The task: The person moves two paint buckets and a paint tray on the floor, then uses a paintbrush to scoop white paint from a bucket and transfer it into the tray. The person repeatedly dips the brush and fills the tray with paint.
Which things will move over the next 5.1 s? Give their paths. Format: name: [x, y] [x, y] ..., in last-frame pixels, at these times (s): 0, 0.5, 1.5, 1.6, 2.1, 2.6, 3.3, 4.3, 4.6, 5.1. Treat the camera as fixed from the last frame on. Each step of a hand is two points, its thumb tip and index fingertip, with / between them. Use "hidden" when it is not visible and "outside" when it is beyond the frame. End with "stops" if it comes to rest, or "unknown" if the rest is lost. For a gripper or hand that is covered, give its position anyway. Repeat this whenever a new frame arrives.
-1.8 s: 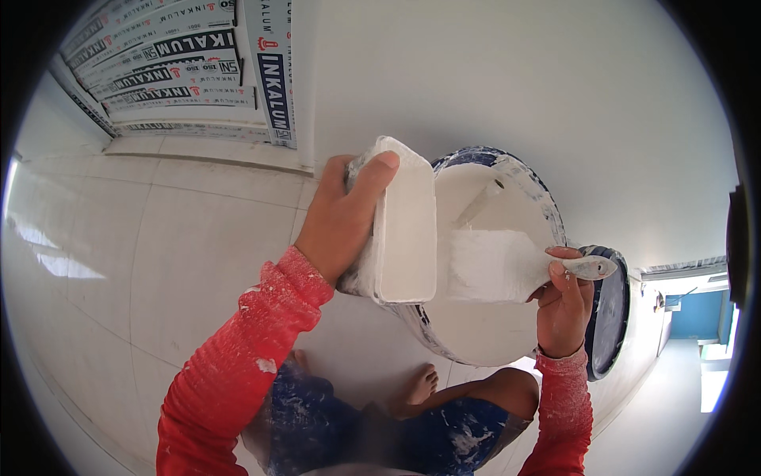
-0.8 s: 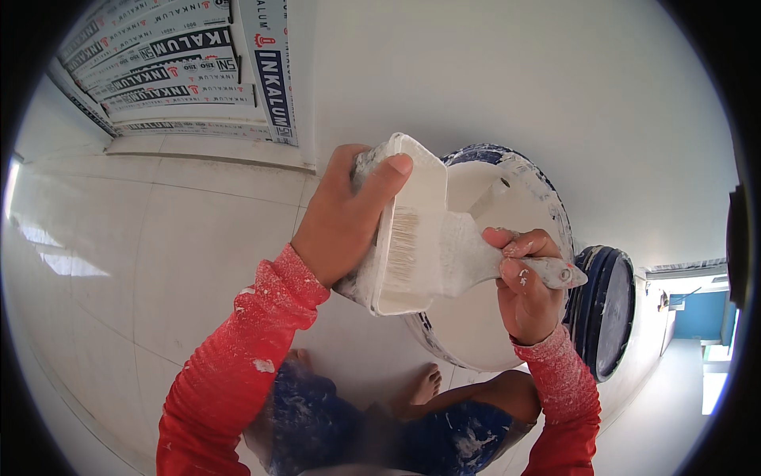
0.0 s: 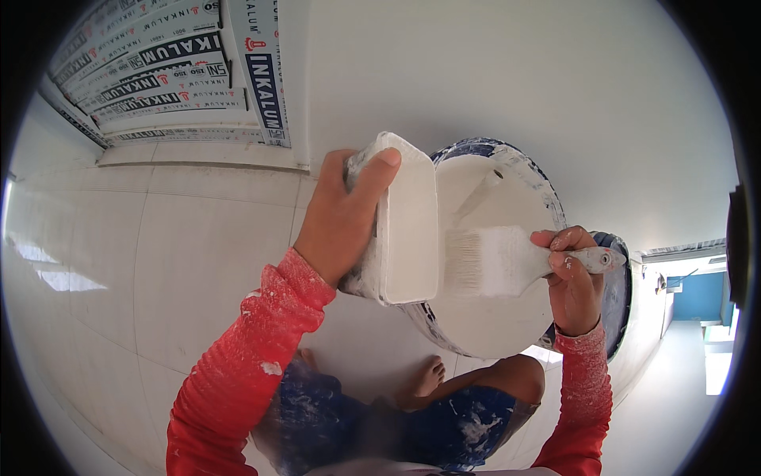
wide paint-covered paintbrush: [528, 261] [430, 278] [523, 225] [486, 229] [482, 242] [500, 260] [548, 247] [482, 261] [489, 263] [530, 271]
left hand: [390, 153]/[368, 165] [383, 150]/[364, 162] [385, 156]/[366, 164] [383, 155]/[366, 164] [384, 153]/[364, 168] [386, 156]/[366, 170] [394, 155]/[370, 166] [401, 156]/[371, 167] [405, 158]/[372, 166] [408, 164]/[377, 168]
right hand: [559, 259]/[557, 245] [430, 289]/[423, 284] [556, 214]/[544, 194] [512, 217]/[500, 199] [499, 237]/[494, 221] [533, 259]/[529, 238] [590, 271]/[580, 243] [514, 272]/[517, 260] [526, 273]/[527, 260] [567, 280]/[562, 267]

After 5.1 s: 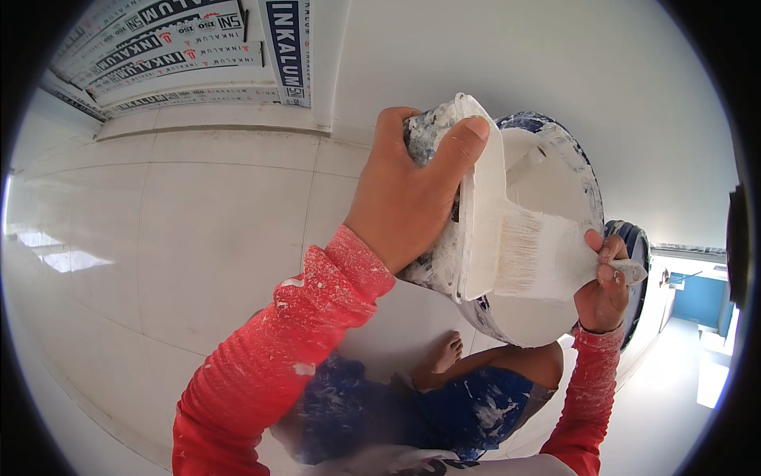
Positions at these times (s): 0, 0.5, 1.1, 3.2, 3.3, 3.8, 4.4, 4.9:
small white rectangular paint tray: [463, 200] [458, 197] [455, 198] [443, 201] [448, 203] [457, 201] [461, 200] [464, 197]
wide paint-covered paintbrush: [573, 258] [513, 228] [551, 240] [544, 230] [532, 243] [535, 248] [542, 247] [570, 258]
left hand: [482, 134]/[428, 134] [469, 116]/[420, 124] [457, 119]/[423, 129] [455, 128]/[413, 133] [461, 130]/[418, 134] [472, 125]/[421, 129] stops
right hand: [609, 273]/[602, 258] [504, 242]/[499, 228] [540, 257]/[533, 238] [558, 257]/[566, 238] [543, 266]/[550, 251] [556, 265]/[562, 257] [567, 266]/[568, 255] [585, 267]/[585, 251]

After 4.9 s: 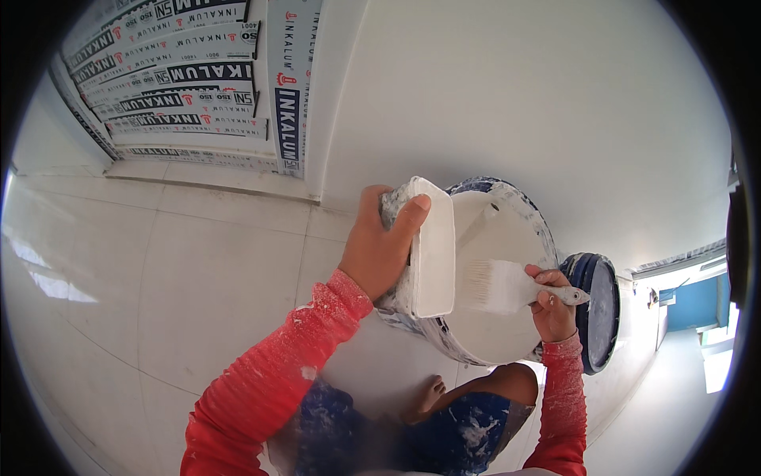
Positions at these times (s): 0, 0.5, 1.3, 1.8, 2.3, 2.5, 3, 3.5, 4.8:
wide paint-covered paintbrush: [523, 289] [437, 293] [556, 269] [483, 266] [524, 280] [540, 267] [510, 263] [486, 282] [498, 266]
left hand: [422, 198]/[392, 198] [409, 197]/[389, 195] [426, 194]/[398, 197] [416, 191]/[390, 200] [401, 188]/[390, 204] [403, 189]/[392, 206] [414, 190]/[388, 201] [418, 192]/[387, 204] [403, 190]/[392, 201]
right hand: [537, 294]/[537, 281] [435, 305]/[426, 297] [572, 266]/[567, 248] [496, 267]/[497, 247] [542, 276]/[541, 261] [562, 277]/[553, 258] [538, 280]/[537, 266] [509, 291]/[519, 281] [483, 287]/[477, 274]

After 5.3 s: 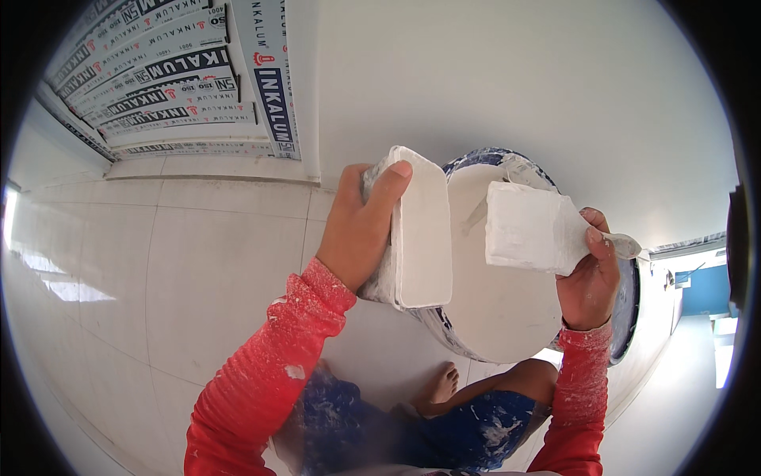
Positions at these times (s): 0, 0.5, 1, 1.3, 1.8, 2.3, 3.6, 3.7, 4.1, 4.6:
wide paint-covered paintbrush: [565, 234] [497, 259] [550, 254] [556, 242] [484, 259] [491, 259] [472, 252] [481, 253] [531, 254] [571, 231]
left hand: [401, 165]/[384, 179] [387, 166]/[384, 178] [388, 165]/[384, 175] [384, 165]/[380, 176] [380, 168]/[380, 175] [397, 162]/[384, 180] [407, 166]/[382, 176] stops
right hand: [588, 233]/[578, 210] [515, 257]/[514, 236] [572, 256]/[566, 235] [597, 277]/[581, 242] [506, 266]/[511, 251] [526, 263]/[527, 247] [448, 275]/[439, 259] [428, 283]/[422, 268] [520, 273]/[515, 252] [600, 226]/[596, 205]

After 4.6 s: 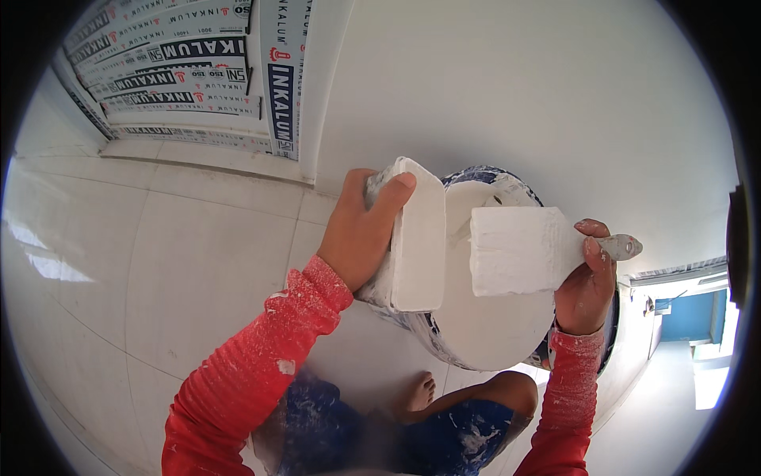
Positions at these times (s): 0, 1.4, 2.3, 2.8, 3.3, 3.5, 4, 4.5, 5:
wide paint-covered paintbrush: [556, 249] [551, 264] [484, 273] [532, 268] [464, 258] [480, 273] [530, 289] [525, 241] [463, 256]
left hand: [408, 177]/[385, 185] [406, 174]/[379, 181] [398, 171]/[385, 186] [387, 170]/[383, 181] [383, 171]/[383, 181] [390, 171]/[385, 184] [399, 171]/[384, 184] [391, 172]/[379, 187] [376, 173]/[387, 187]
right hand: [585, 245]/[582, 226] [588, 289]/[584, 264] [514, 292]/[517, 278] [560, 287]/[560, 270] [494, 267]/[489, 244] [512, 283]/[507, 262] [548, 299]/[549, 282] [573, 228]/[555, 227] [504, 248]/[493, 245]

